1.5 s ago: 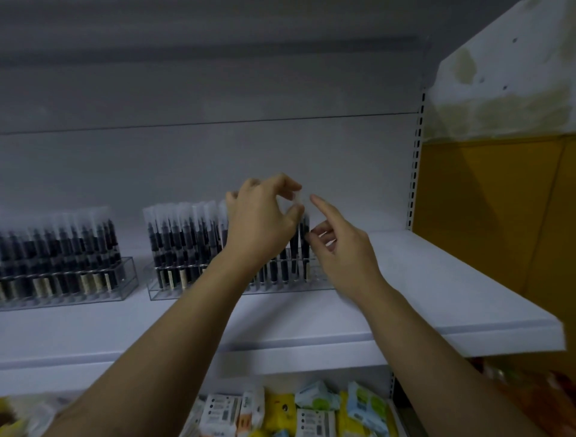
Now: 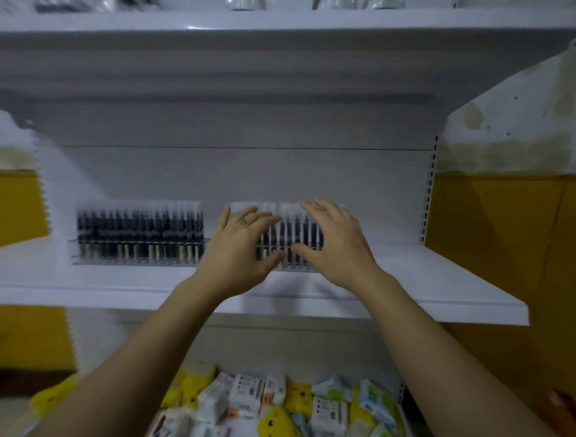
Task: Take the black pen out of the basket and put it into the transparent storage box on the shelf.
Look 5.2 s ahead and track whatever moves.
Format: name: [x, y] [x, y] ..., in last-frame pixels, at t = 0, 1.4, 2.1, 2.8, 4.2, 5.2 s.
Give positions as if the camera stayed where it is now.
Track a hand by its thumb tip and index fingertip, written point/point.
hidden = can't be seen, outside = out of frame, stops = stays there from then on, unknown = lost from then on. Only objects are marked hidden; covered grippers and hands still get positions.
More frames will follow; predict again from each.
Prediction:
left hand: [286, 247]/[280, 209] outside outside outside outside outside
right hand: [293, 241]/[304, 196] outside outside outside outside outside

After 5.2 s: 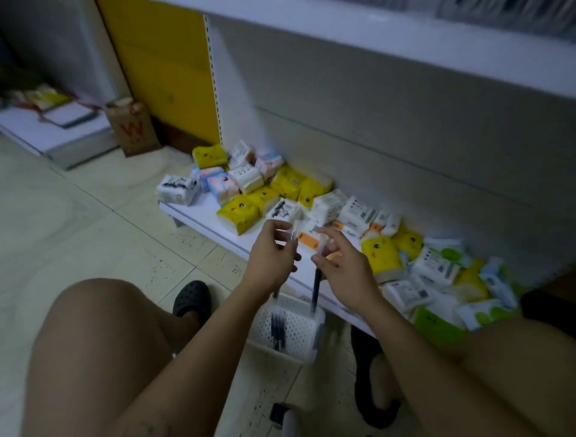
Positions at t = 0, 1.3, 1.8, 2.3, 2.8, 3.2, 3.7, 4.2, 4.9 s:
black pen with clear cap: [282, 270] hidden outside outside outside outside outside hidden hidden
black pen with clear cap: [318, 278] outside outside outside outside outside outside stops

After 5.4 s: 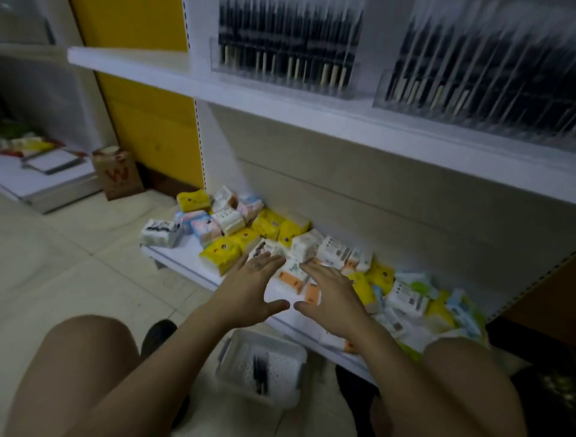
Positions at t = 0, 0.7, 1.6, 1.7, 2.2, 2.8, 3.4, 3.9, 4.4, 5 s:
black pen with clear cap: hidden hidden hidden hidden [256, 362] [257, 364] [252, 361] [249, 357] [267, 270] [327, 206]
black pen with clear cap: hidden hidden hidden hidden [266, 360] [271, 365] [270, 372] [270, 349] [288, 287] [358, 231]
left hand: [294, 302]/[286, 254] [251, 366]/[240, 342] [260, 371]/[255, 373] [261, 373]/[255, 374] [263, 368]/[260, 379] [265, 366]/[257, 366] [251, 364]/[250, 356] [245, 340]/[249, 343] [271, 262]/[273, 273] [333, 199]/[333, 198]
right hand: [293, 301]/[300, 260] [270, 367]/[278, 336] [268, 376]/[261, 373] [271, 378]/[262, 373] [264, 380]/[261, 380] [257, 384]/[263, 375] [272, 377]/[269, 373] [265, 341]/[266, 346] [282, 269]/[281, 270] [354, 215]/[355, 211]

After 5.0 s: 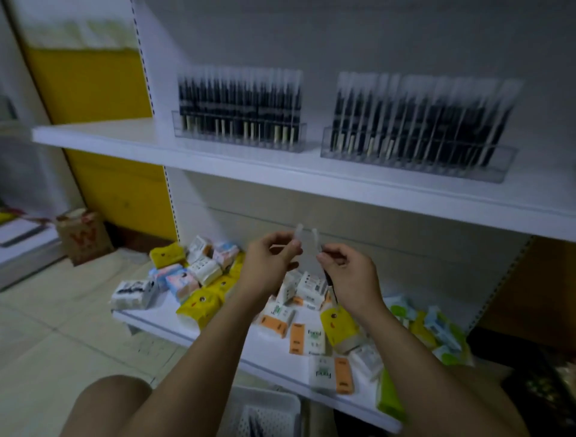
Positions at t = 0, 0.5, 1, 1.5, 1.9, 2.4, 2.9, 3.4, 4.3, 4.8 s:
black pen with clear cap: [293, 248] [369, 184] [532, 117] [545, 73] [536, 82] [526, 88] [513, 111] [509, 111] [512, 116] [504, 121]
black pen with clear cap: [325, 267] [400, 197] [530, 126] [550, 89] [534, 97] [512, 123] [510, 127] stops
left hand: [297, 241]/[298, 240] [376, 156]/[375, 154] [551, 71]/[566, 32] [560, 33]/[570, 5] [553, 48]/[561, 25] [538, 53]/[547, 29] [528, 77]/[528, 60] [517, 83]/[518, 64] [532, 72]/[528, 67] [513, 89]/[513, 73]
right hand: [319, 253]/[319, 249] [397, 179]/[411, 164] [556, 87]/outside [564, 57]/outside [546, 72]/[572, 34] [518, 99]/[534, 64] [516, 105]/[530, 72] [515, 109]/[530, 74] stops

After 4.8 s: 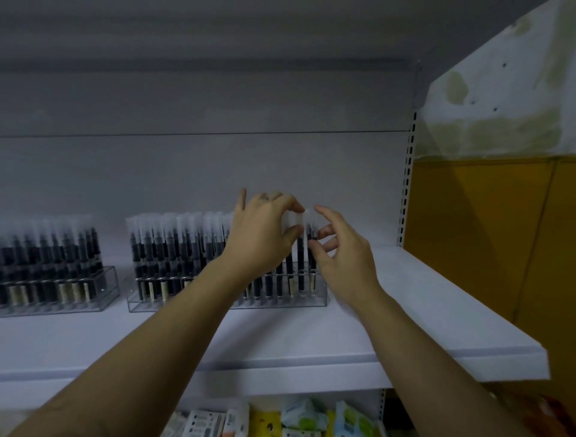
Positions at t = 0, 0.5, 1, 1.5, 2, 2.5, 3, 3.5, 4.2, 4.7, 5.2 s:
left hand: [302, 220]/[299, 204] [298, 227]/[298, 195] [266, 265]/[262, 219] outside/[73, 406] outside outside outside outside outside outside outside
right hand: [311, 238]/[315, 204] [304, 247]/[318, 199] [275, 272]/[289, 210] outside/[99, 394] outside outside outside outside outside outside outside

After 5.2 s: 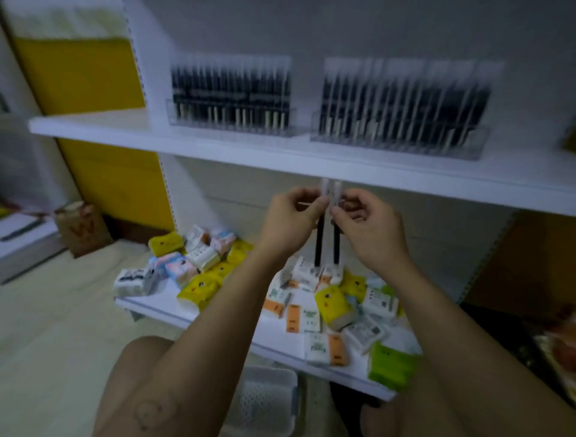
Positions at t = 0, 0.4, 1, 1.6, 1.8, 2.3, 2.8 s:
black pen with clear cap: [320, 225] [422, 144] [503, 59] [483, 81] [481, 81] [475, 105] [469, 113]
black pen with clear cap: [337, 225] [440, 147] [526, 70] [485, 104] [478, 117] [479, 121] [482, 116]
left hand: [325, 197]/[326, 195] [452, 97]/[458, 57] [538, 6]/outside [509, 31]/[515, 8] [510, 30]/[515, 8] [513, 56]/[510, 43] [494, 71]/[501, 48]
right hand: [331, 205]/[334, 197] [450, 113]/[465, 80] [554, 30]/outside [502, 72]/[517, 38] [493, 87]/[507, 53] [493, 97]/[520, 54] [494, 95]/[525, 50]

